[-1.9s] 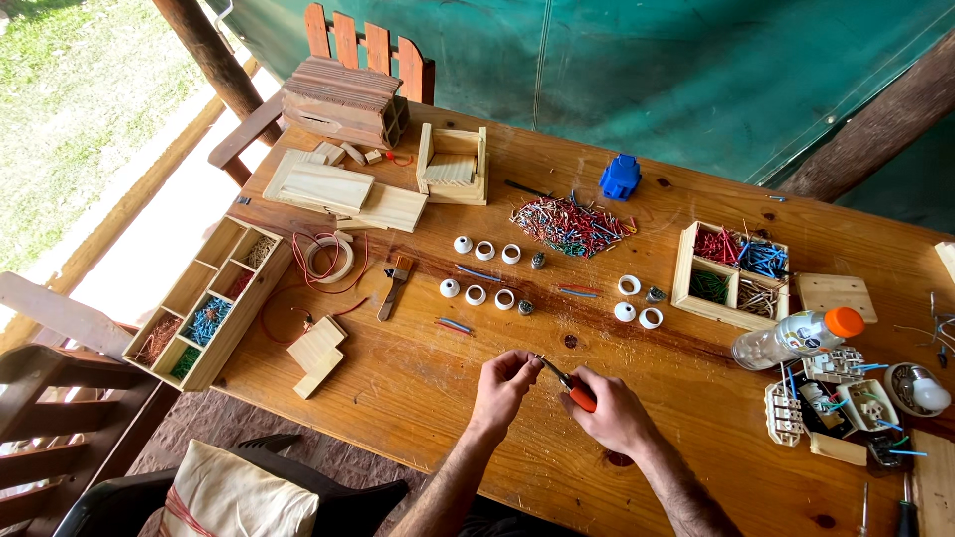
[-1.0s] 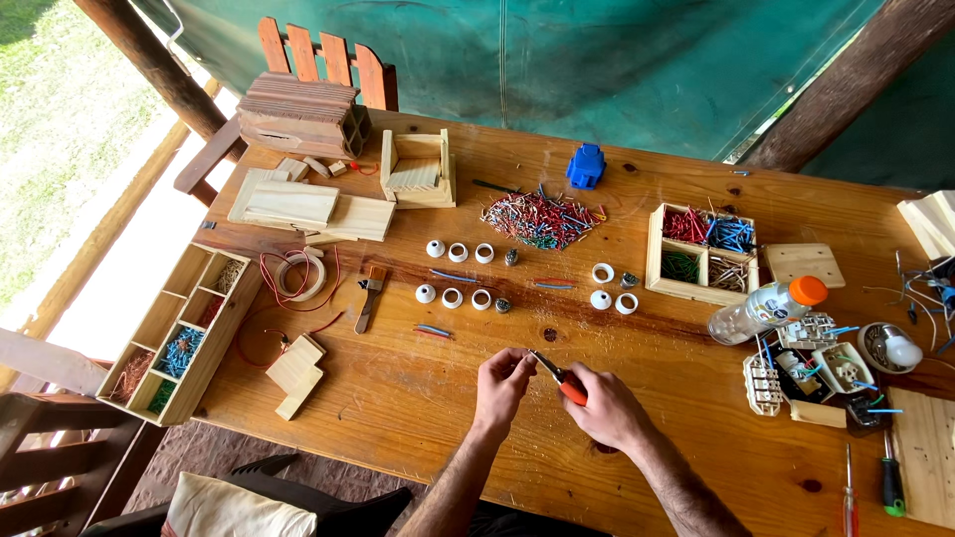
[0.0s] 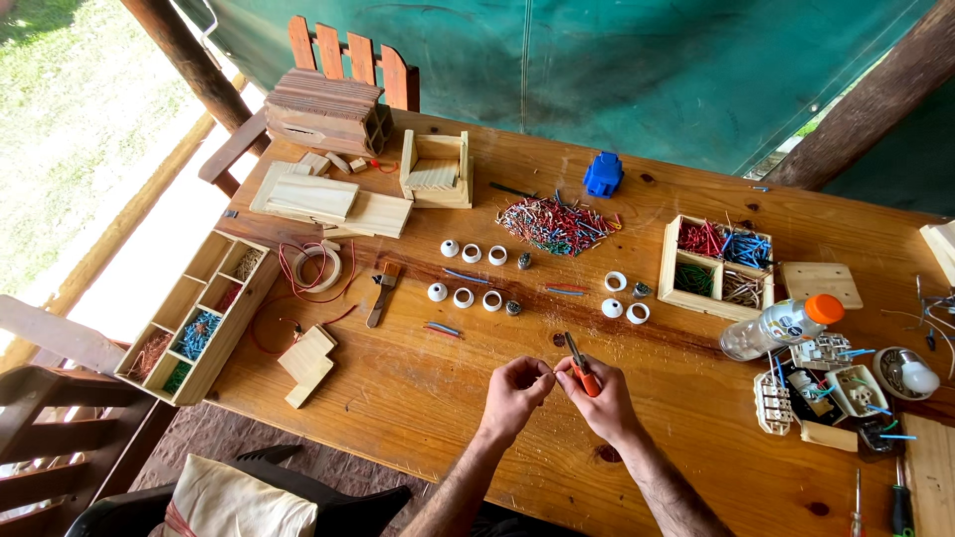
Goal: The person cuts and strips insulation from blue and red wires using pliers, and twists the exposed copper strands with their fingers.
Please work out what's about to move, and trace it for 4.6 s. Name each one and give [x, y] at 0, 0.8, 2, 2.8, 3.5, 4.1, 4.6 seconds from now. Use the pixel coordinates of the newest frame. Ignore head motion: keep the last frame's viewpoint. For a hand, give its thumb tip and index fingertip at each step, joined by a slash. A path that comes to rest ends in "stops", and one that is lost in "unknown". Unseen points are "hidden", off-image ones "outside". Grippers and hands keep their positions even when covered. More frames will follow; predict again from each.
orange-handled cutting pliers: [583, 371] [576, 370] [581, 385] [578, 380] [591, 397] [575, 397] [581, 391]
short red wire: hidden hidden hidden hidden [535, 367] [535, 370] [521, 400]
left hand: [553, 379]/[550, 377] [550, 377]/[546, 381] [558, 388]/[554, 395] [560, 387]/[557, 391] [546, 367]/[540, 379] [543, 368]/[538, 376] [537, 365]/[541, 372]
right hand: [556, 378]/[552, 374] [552, 374]/[554, 383] [558, 388]/[560, 391] [560, 384]/[564, 389] [580, 415]/[591, 415] [572, 410]/[581, 409] [570, 406]/[587, 412]

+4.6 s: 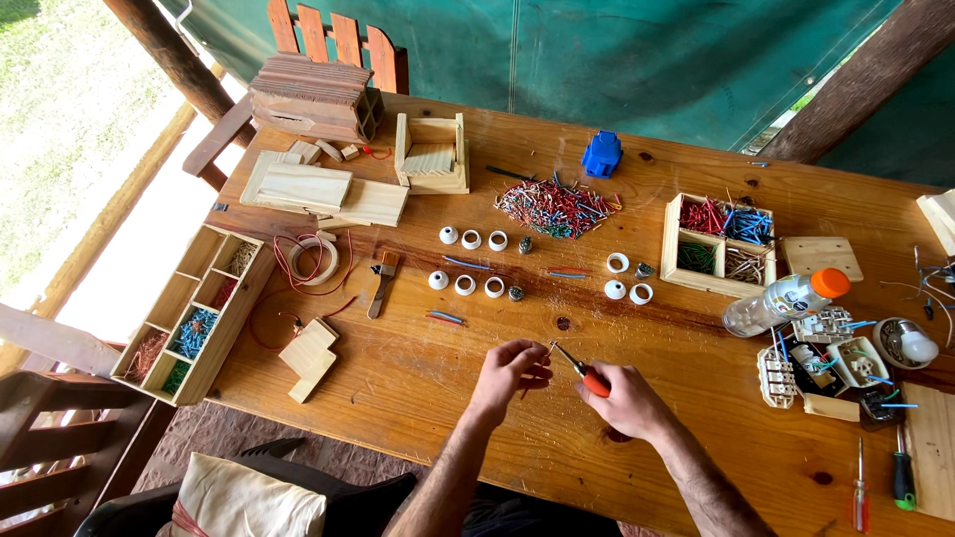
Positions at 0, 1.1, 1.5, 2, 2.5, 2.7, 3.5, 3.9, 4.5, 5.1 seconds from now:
orange-handled cutting pliers: [586, 374] [577, 382] [569, 390] [574, 393] [584, 395] [586, 392] [624, 368] stops
short red wire: [527, 385] [543, 365] [540, 371] [547, 370] [555, 369] [551, 371] [529, 387] [542, 382] [545, 372] [523, 370]
left hand: [541, 350]/[545, 357] [547, 360]/[549, 362] [547, 360]/[549, 366] [551, 369]/[551, 374] [556, 369]/[557, 377] [558, 368]/[559, 373] [537, 353]/[535, 357] [523, 349]/[524, 344] [522, 350]/[525, 349] [508, 351]/[508, 356]
right hand: [575, 389]/[593, 395] [572, 398]/[582, 402] [569, 403]/[577, 412] [564, 408]/[582, 417] [574, 414]/[589, 418] [573, 410]/[586, 414] [602, 379]/[636, 355] [567, 379]/[573, 362] [548, 388]/[545, 384] [530, 386]/[542, 384]

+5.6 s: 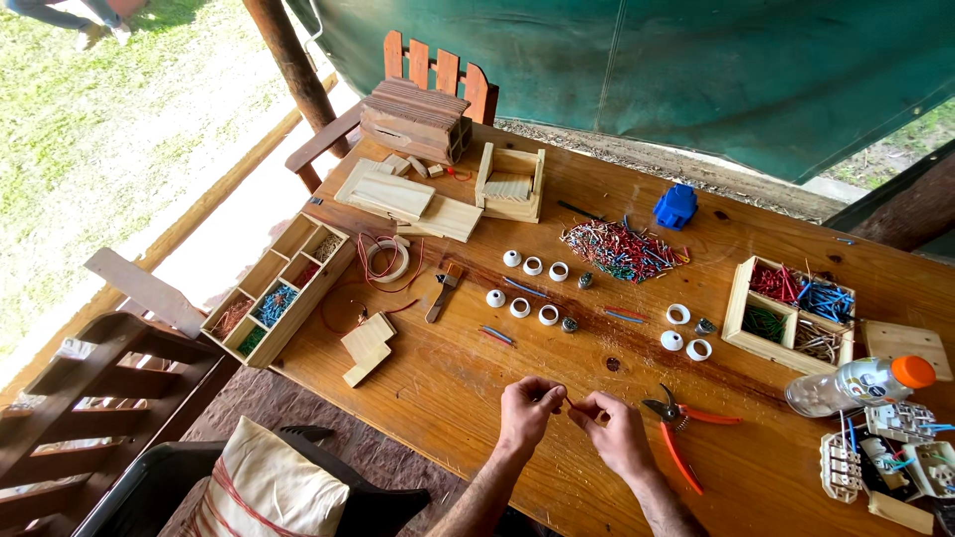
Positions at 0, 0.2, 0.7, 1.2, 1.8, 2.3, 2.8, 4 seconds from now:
short red wire: [569, 401] [577, 404] [580, 402] [581, 398] [557, 369] [529, 285] stops
short blue wire: [525, 288] [525, 288] [525, 288] [525, 288] [525, 288] [525, 288] [518, 286] [544, 409]
left hand: [565, 389]/[562, 393] [570, 391]/[569, 396] [569, 380]/[567, 388] [555, 381]/[555, 386] [529, 356]/[527, 362] [487, 369]/[492, 373] [489, 383]/[494, 388] [552, 396]/[549, 394]
right hand: [566, 416]/[570, 412] [574, 416]/[584, 420] [590, 423]/[587, 417] [608, 413]/[610, 415] [581, 378]/[582, 377] [548, 291]/[551, 294] [536, 298]/[538, 300] [673, 460]/[701, 408]

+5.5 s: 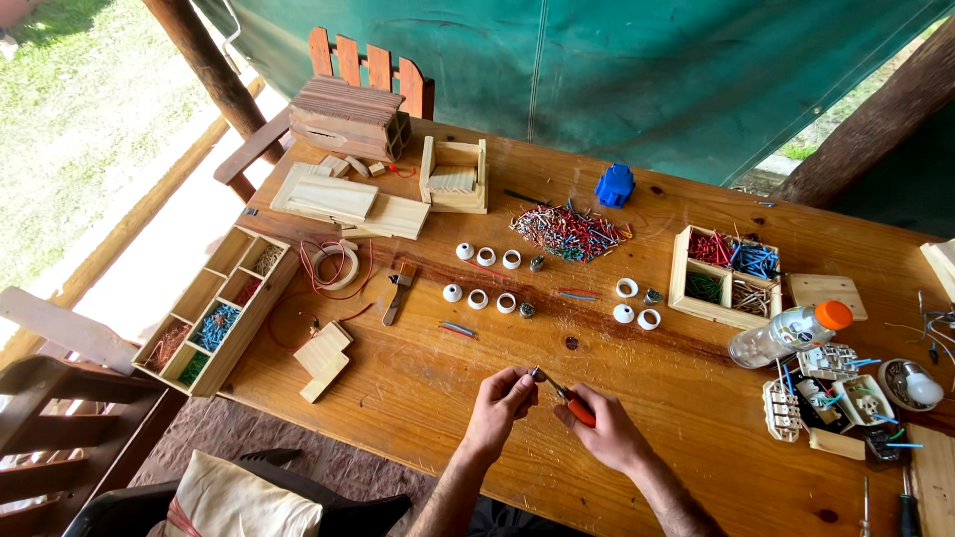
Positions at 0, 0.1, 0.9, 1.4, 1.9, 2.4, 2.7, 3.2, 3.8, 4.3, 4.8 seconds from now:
right hand: [555, 412]/[573, 419] [555, 411]/[570, 420] [559, 415]/[576, 422] [557, 420]/[573, 412] [571, 416]/[574, 396] [564, 416]/[575, 410] [578, 425]/[579, 405] [579, 420]/[573, 394] [573, 412]/[580, 390] [572, 422]/[576, 405] [579, 423]/[578, 399]

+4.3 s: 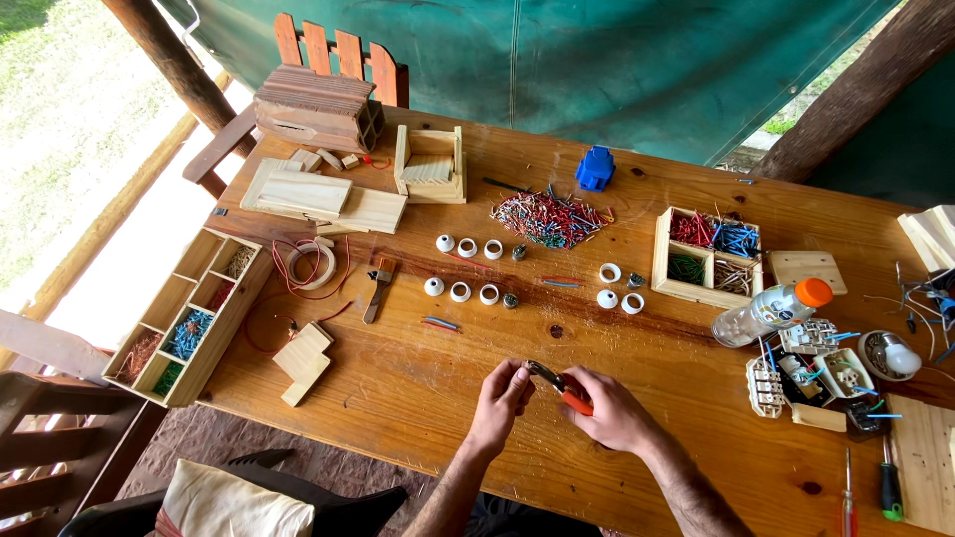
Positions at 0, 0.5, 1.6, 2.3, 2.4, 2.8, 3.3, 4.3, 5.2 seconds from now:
orange-handled cutting pliers: [567, 388] [572, 393] [571, 397] [561, 415] [561, 414] [558, 415] [559, 414] [607, 385] [612, 377]
short blue wire: hidden hidden hidden hidden hidden hidden hidden [520, 399] [543, 382]
left hand: [525, 371]/[533, 381] [529, 370]/[527, 387] [530, 377]/[533, 389] [534, 388]/[537, 400] [532, 388]/[538, 398] [529, 384]/[530, 402] [529, 385]/[528, 403] [521, 377]/[525, 378] [521, 379]/[522, 375]
right hand: [559, 410]/[563, 393] [566, 411]/[564, 387] [565, 407]/[570, 393] [560, 432]/[565, 430] [561, 439]/[568, 433] [565, 441]/[562, 422] [565, 435]/[565, 421] [606, 409]/[618, 371] [561, 392]/[558, 389]

